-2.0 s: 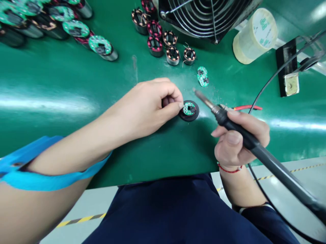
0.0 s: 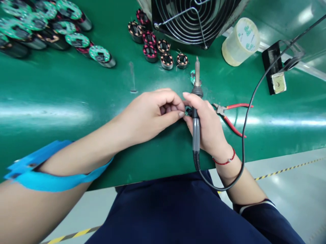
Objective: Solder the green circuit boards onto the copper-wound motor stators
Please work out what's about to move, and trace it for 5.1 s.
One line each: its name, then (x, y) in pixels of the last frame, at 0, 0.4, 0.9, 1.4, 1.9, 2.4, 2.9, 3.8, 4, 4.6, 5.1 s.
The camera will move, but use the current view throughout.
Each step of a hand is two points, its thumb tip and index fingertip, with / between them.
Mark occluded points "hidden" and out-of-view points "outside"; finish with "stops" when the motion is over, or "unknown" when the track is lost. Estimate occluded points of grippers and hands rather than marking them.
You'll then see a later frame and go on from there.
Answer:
soldering iron: (196, 112) (202, 112) (207, 127) (247, 129) (243, 122) (240, 117) (239, 115) (202, 111) (207, 112) (211, 119) (220, 128)
left hand: (180, 111)/(179, 116) (182, 111)/(178, 116) (177, 106)/(178, 111) (176, 106)/(177, 111) (177, 106)/(176, 109) (177, 105)/(176, 112) (177, 105)/(178, 111) (178, 106)/(177, 112) (177, 114)/(182, 109) (184, 114)/(182, 112) (195, 109)/(194, 108)
right hand: (184, 114)/(176, 95) (183, 120)/(178, 98) (194, 116)/(188, 95) (192, 130)/(193, 100) (232, 120)/(218, 110) (230, 113)/(215, 106) (229, 109)/(214, 105) (183, 118)/(184, 93) (187, 117)/(190, 96) (189, 116)/(199, 104) (192, 124)/(203, 113)

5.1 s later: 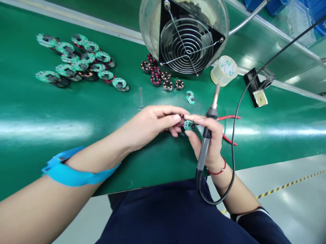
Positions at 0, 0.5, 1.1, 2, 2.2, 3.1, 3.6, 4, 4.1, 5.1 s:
soldering iron: (207, 134) (198, 135) (216, 137) (230, 134) (231, 138) (229, 140) (229, 141) (245, 115) (236, 100) (237, 120)
red-wound stator with green circuit board: (187, 124) (182, 122) (178, 118) (174, 113) (173, 112) (175, 114) (175, 114) (172, 111) (169, 108) (104, 59)
left hand: (188, 120)/(189, 120) (188, 120)/(189, 124) (182, 120)/(186, 113) (174, 119)/(181, 108) (172, 118)/(178, 110) (176, 119)/(183, 113) (175, 119)/(182, 114) (178, 115)/(175, 110) (175, 112)/(173, 108) (118, 72)/(107, 57)
right hand: (187, 132)/(193, 123) (182, 129)/(181, 118) (202, 132)/(210, 107) (225, 135)/(220, 120) (226, 140)/(219, 125) (223, 141)/(212, 129) (223, 140)/(212, 129) (229, 103)/(235, 92) (224, 101)/(228, 88) (224, 113)/(229, 100)

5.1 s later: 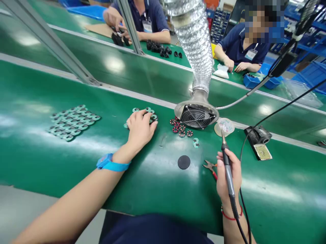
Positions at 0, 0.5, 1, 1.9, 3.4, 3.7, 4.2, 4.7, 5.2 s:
soldering iron: (228, 169) (227, 174) (227, 169) (197, 173) (194, 176) (198, 167) (210, 167) (213, 170) (200, 169)
copper-wound stator: (173, 122) (173, 122) (169, 125) (186, 170) (183, 170) (186, 162) (183, 163) stops
round green circuit board: (196, 140) (196, 140) (196, 140) (196, 140) (196, 140) (196, 140) (196, 142) (189, 151) (189, 163)
round green circuit board: (196, 145) (196, 145) (196, 145) (196, 145) (196, 145) (196, 145) (196, 145) (189, 153) (190, 150)
left hand: (157, 123)/(154, 115) (155, 116)/(154, 110) (170, 127)/(169, 124) (183, 167)/(177, 174) (175, 171)/(173, 176) (163, 153)/(163, 158) (190, 145)/(192, 144) (188, 149)/(188, 150) (193, 162)/(190, 149)
right hand: (217, 161)/(222, 151) (217, 163)/(221, 154) (215, 157)/(221, 147) (185, 174)/(184, 161) (183, 174)/(181, 161) (186, 167)/(186, 156) (198, 164)/(202, 152) (202, 162)/(206, 151) (189, 166)/(188, 155)

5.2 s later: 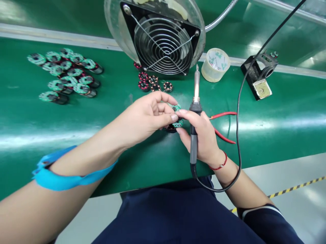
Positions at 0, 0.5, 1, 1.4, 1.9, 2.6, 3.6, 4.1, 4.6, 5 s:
soldering iron: (195, 125) (190, 128) (204, 123) (185, 125) (182, 123) (181, 123) hidden hidden (196, 141) (180, 126)
round green circuit board: (178, 123) (177, 128) (185, 121) (166, 124) stops
left hand: (182, 120)/(175, 106) (176, 123)/(174, 113) (173, 126)/(176, 125) (166, 128)/(174, 119) (165, 122)/(166, 127) stops
right hand: (179, 126)/(172, 112) (179, 130)/(167, 120) (186, 126)/(191, 103) (173, 130)/(166, 110) (174, 129)/(162, 109) (174, 122)/(162, 109) unknown

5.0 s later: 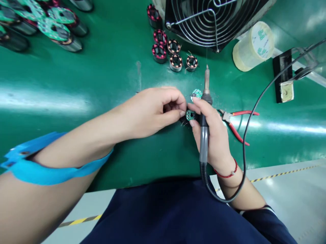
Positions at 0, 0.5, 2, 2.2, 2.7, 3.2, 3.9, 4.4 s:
soldering iron: (205, 122) (209, 127) hidden (251, 152) (237, 140) (202, 118) (203, 123) (210, 130)
right hand: (192, 120)/(186, 100) (195, 123)/(193, 97) unknown

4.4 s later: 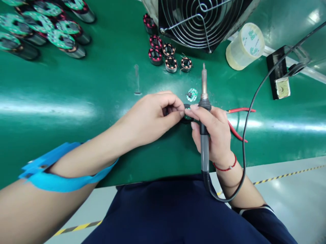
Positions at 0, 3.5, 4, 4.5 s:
soldering iron: (204, 125) (242, 137) (205, 119) (214, 129)
round green circuit board: (188, 113) (189, 113) (191, 113) (196, 115)
left hand: (181, 111)/(181, 117) (177, 110)/(177, 118) (180, 116)/(184, 113) (187, 117)/(187, 115)
right hand: (193, 122)/(183, 107) (216, 130)/(220, 105) (188, 120)/(187, 98) (196, 120)/(203, 107)

